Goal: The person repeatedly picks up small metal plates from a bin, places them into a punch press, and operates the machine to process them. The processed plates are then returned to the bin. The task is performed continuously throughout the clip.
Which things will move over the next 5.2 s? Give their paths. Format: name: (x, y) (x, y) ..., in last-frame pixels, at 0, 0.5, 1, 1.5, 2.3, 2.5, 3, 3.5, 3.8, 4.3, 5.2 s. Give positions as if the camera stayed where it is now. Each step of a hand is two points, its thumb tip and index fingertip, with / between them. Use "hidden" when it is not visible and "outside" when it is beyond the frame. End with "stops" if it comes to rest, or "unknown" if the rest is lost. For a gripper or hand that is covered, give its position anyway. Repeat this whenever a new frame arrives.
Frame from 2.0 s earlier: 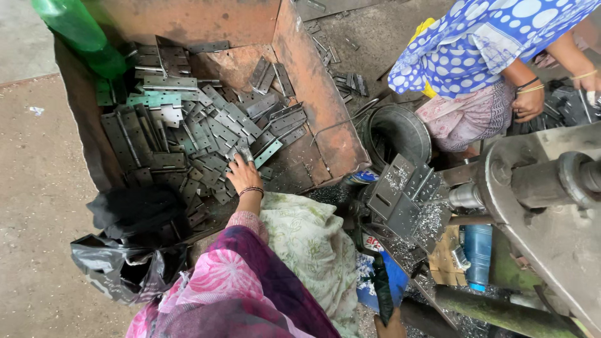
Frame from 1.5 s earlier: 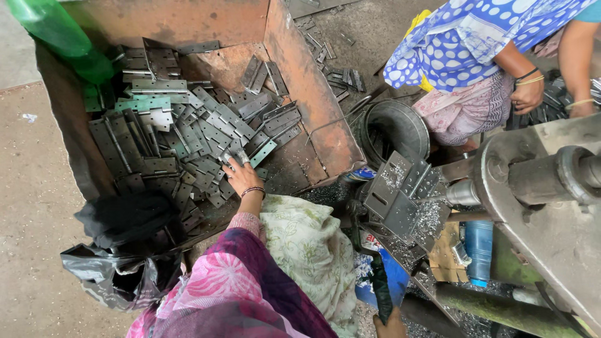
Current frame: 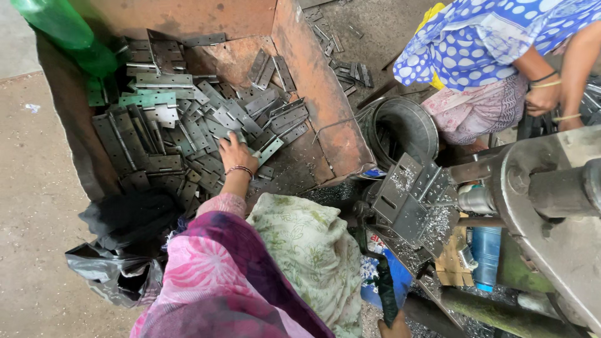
black wrapped lever handle: (387, 289) (386, 289) (370, 298) (359, 291) (366, 282) (366, 280) (360, 281) (365, 279) (354, 282) (358, 279) (348, 279)
steel hinge plate: hidden hidden (259, 175) (301, 166) (393, 208) (388, 206) (398, 200) stops
left hand: (258, 155)/(240, 147) (279, 176)/(276, 167) (256, 160)/(255, 157) (295, 169)/(304, 161) (370, 234)/(370, 229) (372, 238)/(373, 227) (379, 231)/(381, 221) (377, 232)/(380, 223) (378, 232)/(377, 224) (385, 221)/(376, 214) (377, 226)/(378, 212)
right hand: (377, 318)/(395, 304) (377, 319)/(397, 305) (365, 319)/(386, 302) (360, 308)/(377, 292) (361, 311)/(375, 299) (359, 306)/(375, 299) (354, 307)/(372, 299) (361, 308)/(372, 302) (345, 297)/(364, 292) (354, 304)/(368, 298) (339, 302)/(360, 292)

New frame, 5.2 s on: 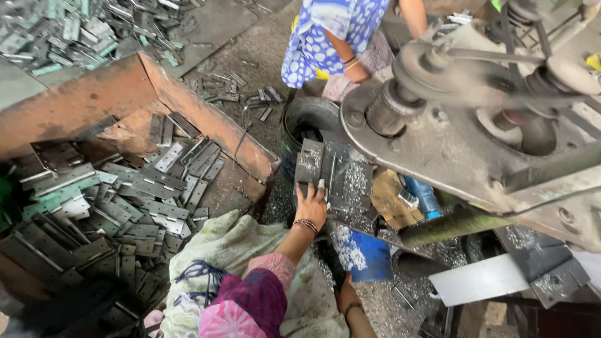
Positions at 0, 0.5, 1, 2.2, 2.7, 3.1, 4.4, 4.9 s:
black wrapped lever handle: (332, 265) (332, 264) (342, 257) (338, 267) (341, 257) (343, 254) (340, 255) (331, 261)
steel hinge plate: (332, 177) (332, 165) (334, 158) (339, 156) (331, 188) (338, 198) (333, 181) (331, 176)
left hand: (325, 205)/(322, 194) (325, 195)/(321, 186) (324, 186)/(320, 180) (325, 182)/(325, 171) (317, 221)/(317, 214) (328, 210)/(330, 201) (324, 205)/(321, 199) (325, 201)/(322, 193)
right hand: (334, 289)/(348, 271) (338, 287)/(350, 272) (347, 282)/(357, 273) (338, 286)/(351, 270) (346, 279)/(356, 268) (349, 270)/(359, 260) (344, 271)/(355, 252) (336, 286)/(348, 269)

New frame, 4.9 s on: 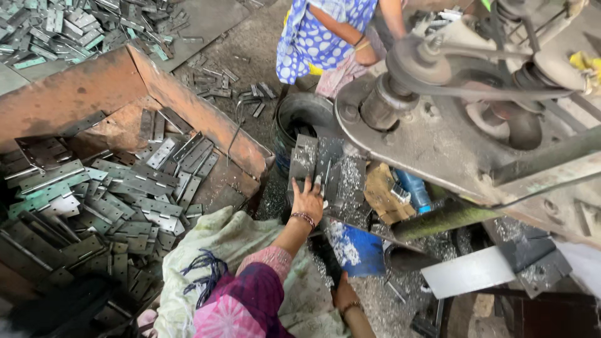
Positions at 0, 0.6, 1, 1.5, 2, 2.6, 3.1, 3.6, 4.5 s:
black wrapped lever handle: (328, 262) (329, 263) (330, 267) (338, 262) (340, 265) (359, 261) (360, 262) (342, 264) (342, 259)
steel hinge plate: (328, 177) (328, 170) (328, 165) (329, 157) (334, 157) stops
steel hinge plate: hidden hidden hidden hidden hidden hidden (145, 178) (256, 183) (331, 186)
left hand: (321, 202)/(318, 193) (320, 203)/(317, 195) (322, 194)/(318, 187) (319, 188)/(317, 179) (319, 182)/(320, 171) (184, 197)/(180, 190) (163, 179)/(158, 172) (253, 196)/(258, 191) (323, 213)/(321, 213)
right hand: (333, 286)/(344, 270) (336, 284)/(345, 275) (333, 285)/(342, 276) (344, 289)/(355, 273) (339, 287)/(352, 270) (354, 284)/(370, 265) (357, 286)/(373, 267) (345, 289)/(357, 273) (348, 282)/(359, 269)

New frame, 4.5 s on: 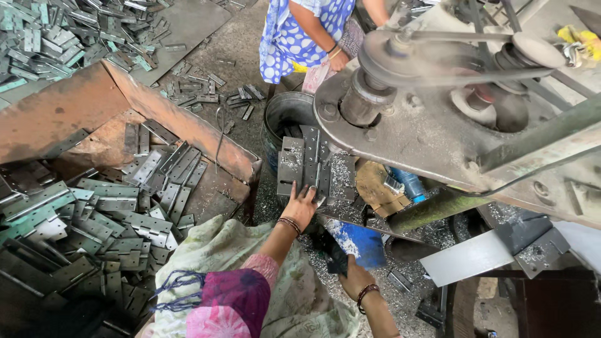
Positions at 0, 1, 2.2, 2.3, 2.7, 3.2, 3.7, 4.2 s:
black wrapped lever handle: (333, 253) (331, 256) (333, 248) (331, 250) (323, 261) (323, 264) (330, 251) (331, 256)
steel hinge plate: (316, 180) (311, 168) (316, 165) (314, 163) (315, 160) (316, 154) (314, 155) (313, 193)
left hand: (311, 209)/(308, 208) (312, 191)/(305, 183) (308, 197)/(305, 189) (309, 193)/(304, 189) (307, 192)/(305, 184) (304, 180)/(304, 173) (306, 184)/(305, 176) (305, 219)/(304, 211)
right hand: (341, 275)/(350, 261) (336, 277)/(346, 265) (339, 276)/(349, 263) (338, 276)/(348, 263) (329, 283)/(342, 266) (325, 280)/(340, 261) (337, 277)/(347, 266) (336, 277)/(345, 263)

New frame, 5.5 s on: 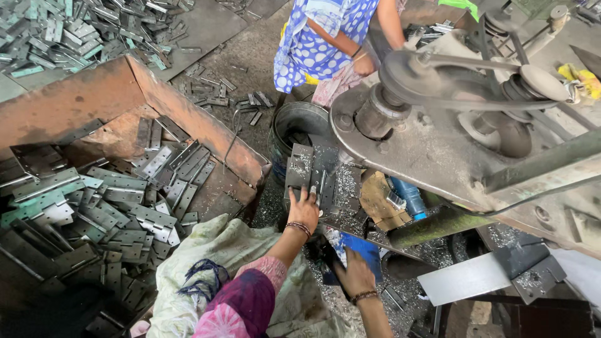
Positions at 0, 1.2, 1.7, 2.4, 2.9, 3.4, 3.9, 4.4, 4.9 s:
black wrapped lever handle: (329, 257) (325, 267) (324, 263) (327, 266) (344, 263) (352, 270) (350, 269) (347, 268) (337, 264)
steel hinge plate: (322, 186) (321, 176) (324, 164) (327, 155) stops
steel hinge plate: hidden hidden hidden hidden hidden hidden (237, 195) (232, 200) (218, 201)
left hand: (315, 211)/(312, 203) (314, 205)/(312, 192) (316, 197)/(313, 190) (312, 177)/(308, 163) (164, 197)/(156, 197) (202, 195)/(199, 191) (233, 200)/(226, 190) (229, 213)/(224, 202) (218, 204)/(208, 193)
right hand: (337, 264)/(347, 246) (332, 285)/(343, 272) (328, 288)/(341, 274) (329, 284)/(341, 270) (344, 285)/(356, 272) (346, 288)/(358, 269) (347, 290)/(360, 270) (344, 290)/(356, 269) (338, 287)/(351, 271)

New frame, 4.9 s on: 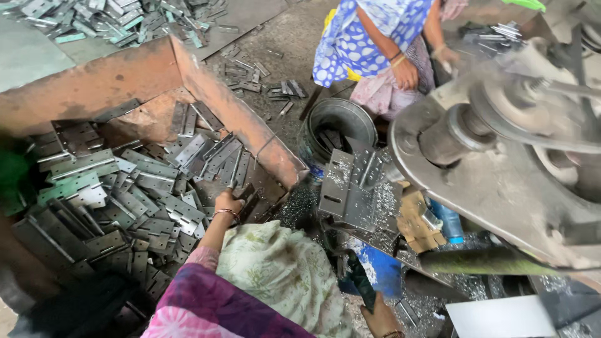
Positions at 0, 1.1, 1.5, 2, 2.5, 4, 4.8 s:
black wrapped lever handle: (361, 280) (359, 273) (343, 279) (348, 281) (354, 268) stops
steel hinge plate: (244, 197) (357, 200) (357, 199) (355, 188) (360, 179) (357, 187) (354, 209)
left hand: (244, 201)/(234, 188) (347, 224)/(346, 211) (346, 220)/(342, 210) (348, 211)/(344, 201) (347, 213)/(344, 200) (344, 227)/(339, 216) (337, 235)/(338, 227)
right hand: (360, 305)/(374, 289) (363, 296)/(375, 288) (342, 295)/(358, 283) (352, 303)/(366, 288) (360, 300)/(371, 284) stops

